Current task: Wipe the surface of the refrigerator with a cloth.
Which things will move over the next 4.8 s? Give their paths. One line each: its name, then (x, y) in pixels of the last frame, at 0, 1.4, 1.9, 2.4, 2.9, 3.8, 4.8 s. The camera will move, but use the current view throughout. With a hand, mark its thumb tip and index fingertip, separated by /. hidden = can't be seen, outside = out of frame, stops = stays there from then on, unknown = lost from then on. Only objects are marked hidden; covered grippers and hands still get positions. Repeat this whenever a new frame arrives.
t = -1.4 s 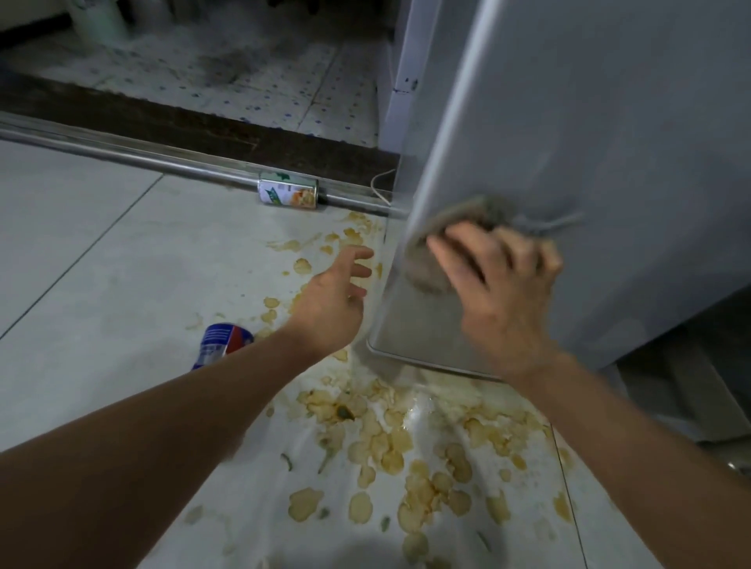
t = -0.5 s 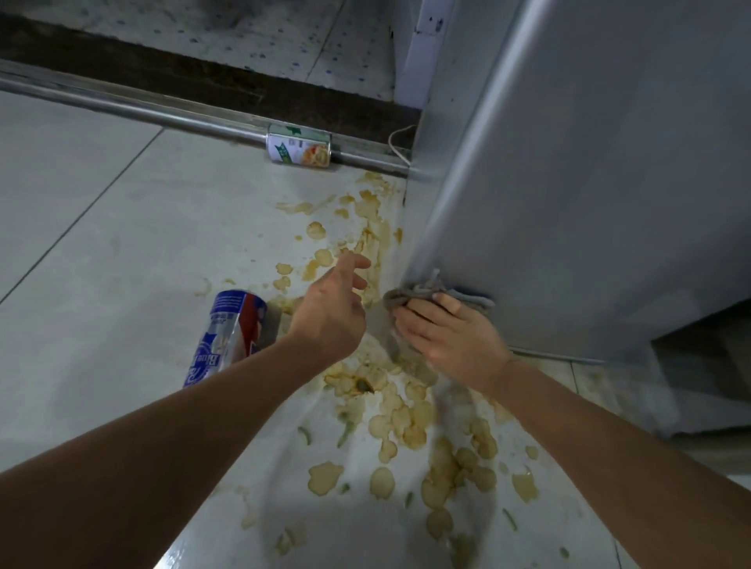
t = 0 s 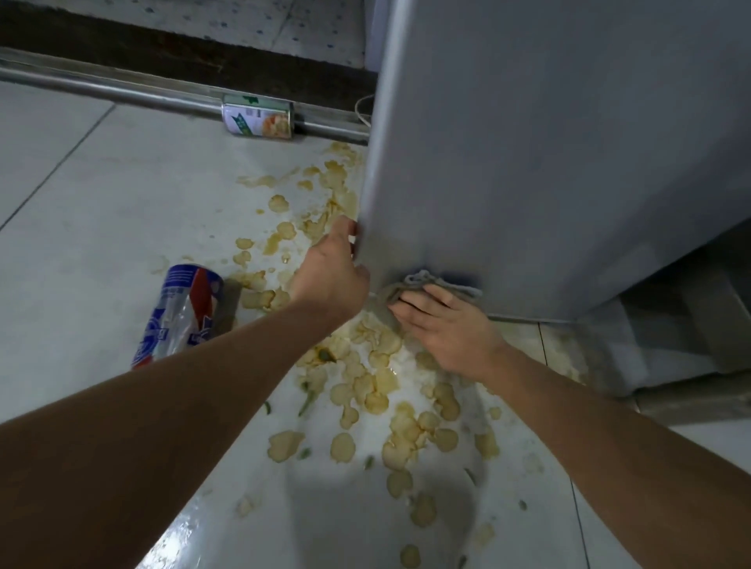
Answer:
gray-brown cleaning cloth: (422, 292) (596, 269) (605, 291) (580, 317) (529, 317) (349, 289) (624, 340)
left hand: (360, 260)/(358, 231) (384, 240)/(357, 227) (384, 242)/(357, 230) (385, 244)/(358, 230) (382, 244)/(356, 228) (300, 246)/(320, 214) (623, 281)/(696, 235)
right hand: (427, 334)/(408, 314) (586, 289)/(567, 278) (614, 307)/(611, 282) (593, 325)/(599, 306) (529, 324)/(549, 322) (325, 302)/(343, 284) (632, 336)/(643, 322)

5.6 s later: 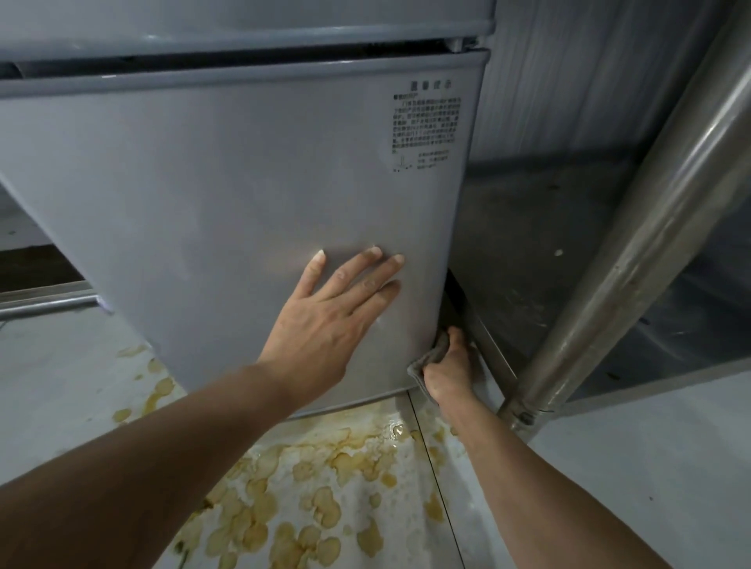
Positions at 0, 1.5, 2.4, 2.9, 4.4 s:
gray-brown cleaning cloth: (432, 358) (495, 66) (503, 47) outside hidden
left hand: (339, 329)/(386, 280) (319, 62)/outside (282, 35)/outside outside unknown
right hand: (435, 367)/(439, 328) (483, 43)/outside (482, 2)/outside outside unknown

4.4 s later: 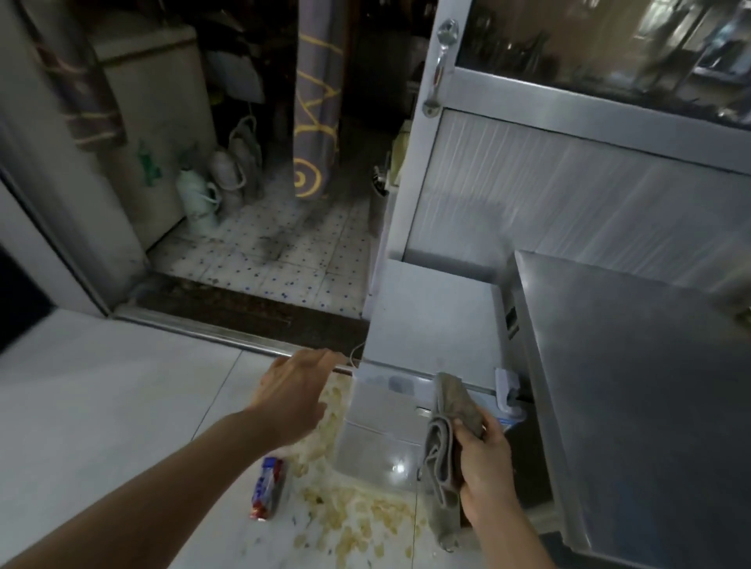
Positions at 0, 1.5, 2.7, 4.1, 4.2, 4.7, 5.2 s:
gray-brown cleaning cloth: (448, 440) (353, 284) (391, 271) (376, 358) (375, 356) (354, 391) (364, 357)
left hand: (331, 395)/(348, 349) (301, 228)/(326, 217) (367, 252)/(384, 250) (373, 302)/(385, 295) (372, 307)/(385, 302) (376, 311)/(385, 300) (373, 309)/(381, 296)
right hand: (452, 417)/(455, 401) (352, 284)/(366, 284) (383, 275)/(387, 274) (371, 360)/(379, 360) (370, 361)/(377, 357) (345, 396)/(357, 381) (356, 364)/(364, 346)

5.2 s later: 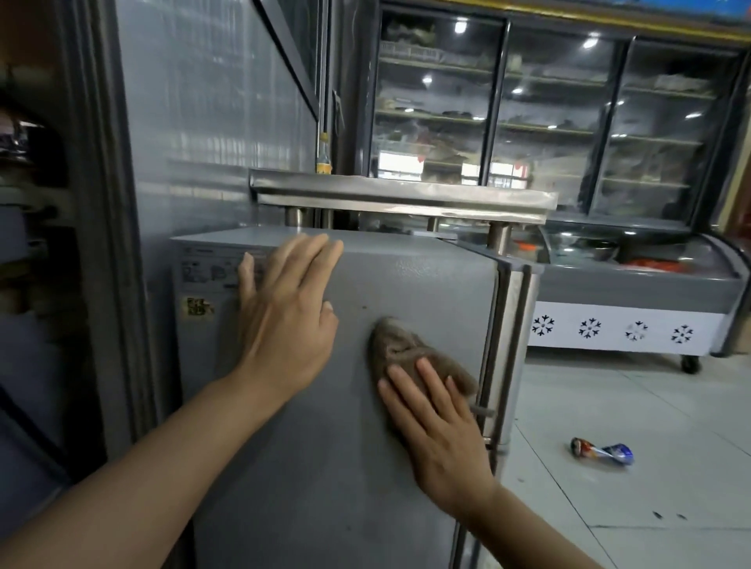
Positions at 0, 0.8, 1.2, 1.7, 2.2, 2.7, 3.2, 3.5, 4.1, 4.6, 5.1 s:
gray-brown cleaning cloth: (413, 366) (316, 257) (267, 304) (230, 296) (216, 389) (277, 324) (380, 337) (375, 464) (465, 454) (448, 438) (416, 433)
left hand: (320, 305)/(331, 242) (209, 375)/(208, 291) (194, 383)/(169, 298) (175, 399)/(133, 323) (142, 444)/(117, 370) (208, 460)/(187, 388) (262, 478)/(262, 396) (290, 488)/(288, 407) (348, 503)/(356, 415) (325, 548)/(348, 463) (294, 546)/(308, 466)
right hand: (407, 415)/(387, 367) (306, 321)/(290, 263) (278, 363)/(243, 316) (236, 358)/(202, 309) (215, 450)/(190, 419) (274, 379)/(249, 337) (368, 387)/(353, 338) (396, 522)/(355, 482) (455, 499)/(444, 458) (438, 484)/(432, 444) (399, 479)/(399, 436)

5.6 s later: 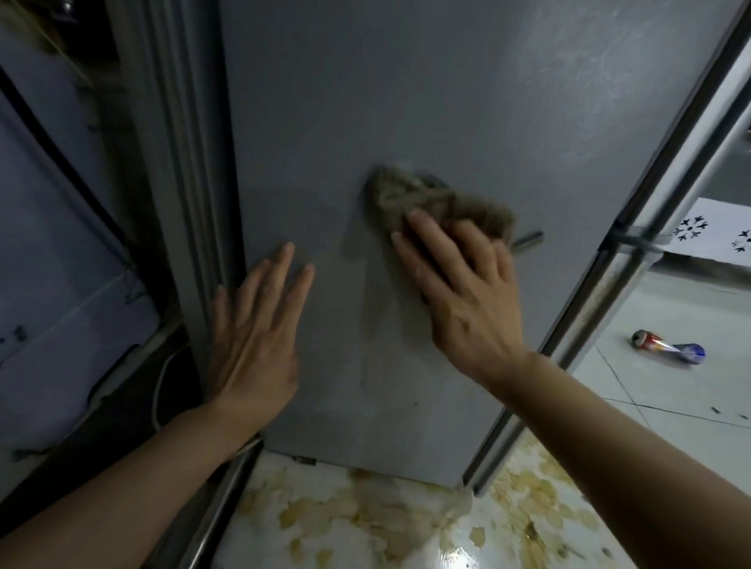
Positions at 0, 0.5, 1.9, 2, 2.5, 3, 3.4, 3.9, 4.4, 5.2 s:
gray-brown cleaning cloth: (432, 211) (357, 228) (301, 339) (319, 293) (354, 364) (400, 405) (474, 412) (509, 376) (474, 407) (381, 398)
left hand: (284, 354)/(305, 264) (261, 353)/(253, 265) (245, 388)/(240, 317) (261, 386)/(260, 310) (287, 395)/(280, 314) (320, 420)/(345, 342) (350, 423)/(387, 362) (342, 423)/(384, 361) (321, 444)/(367, 384) (268, 441)/(308, 378)
right hand: (435, 274)/(409, 223) (371, 287)/(337, 247) (322, 376)/(285, 352) (343, 333)/(305, 306) (378, 397)/(348, 374) (430, 442)/(402, 421) (480, 433)/(464, 420) (509, 404)/(497, 384) (481, 439)/(459, 411) (389, 432)/(365, 407)

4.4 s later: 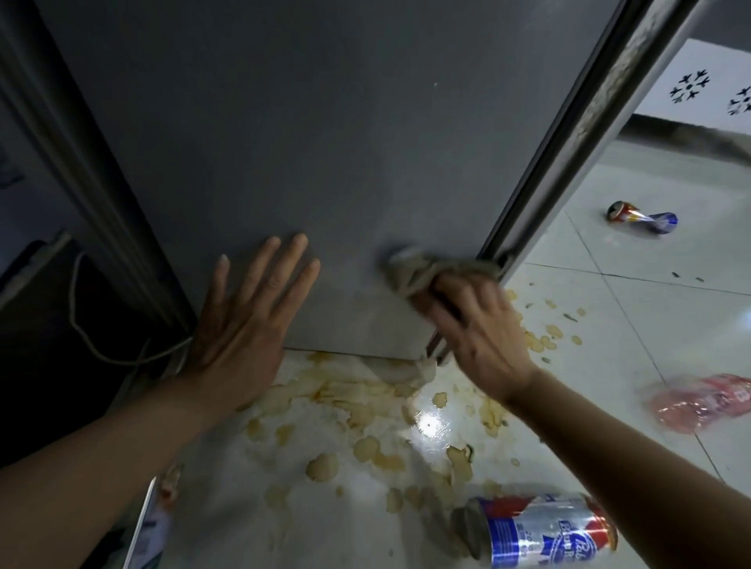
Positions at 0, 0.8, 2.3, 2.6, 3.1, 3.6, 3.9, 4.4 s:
gray-brown cleaning cloth: (437, 273) (329, 272) (218, 326) (230, 330) (303, 342) (315, 345) (393, 354) (376, 353)
left hand: (262, 328)/(307, 254) (200, 329)/(232, 252) (122, 363)/(128, 292) (138, 376)/(159, 306) (170, 358)/(198, 292) (207, 365)/(250, 311) (250, 352)/(308, 314) (288, 355)/(322, 321)
right hand: (444, 307)/(419, 278) (340, 309)/(311, 284) (219, 365)/(190, 341) (228, 368)/(191, 349) (329, 377)/(300, 356) (334, 375)/(310, 360) (409, 386)/(382, 366) (397, 383)/(364, 364)

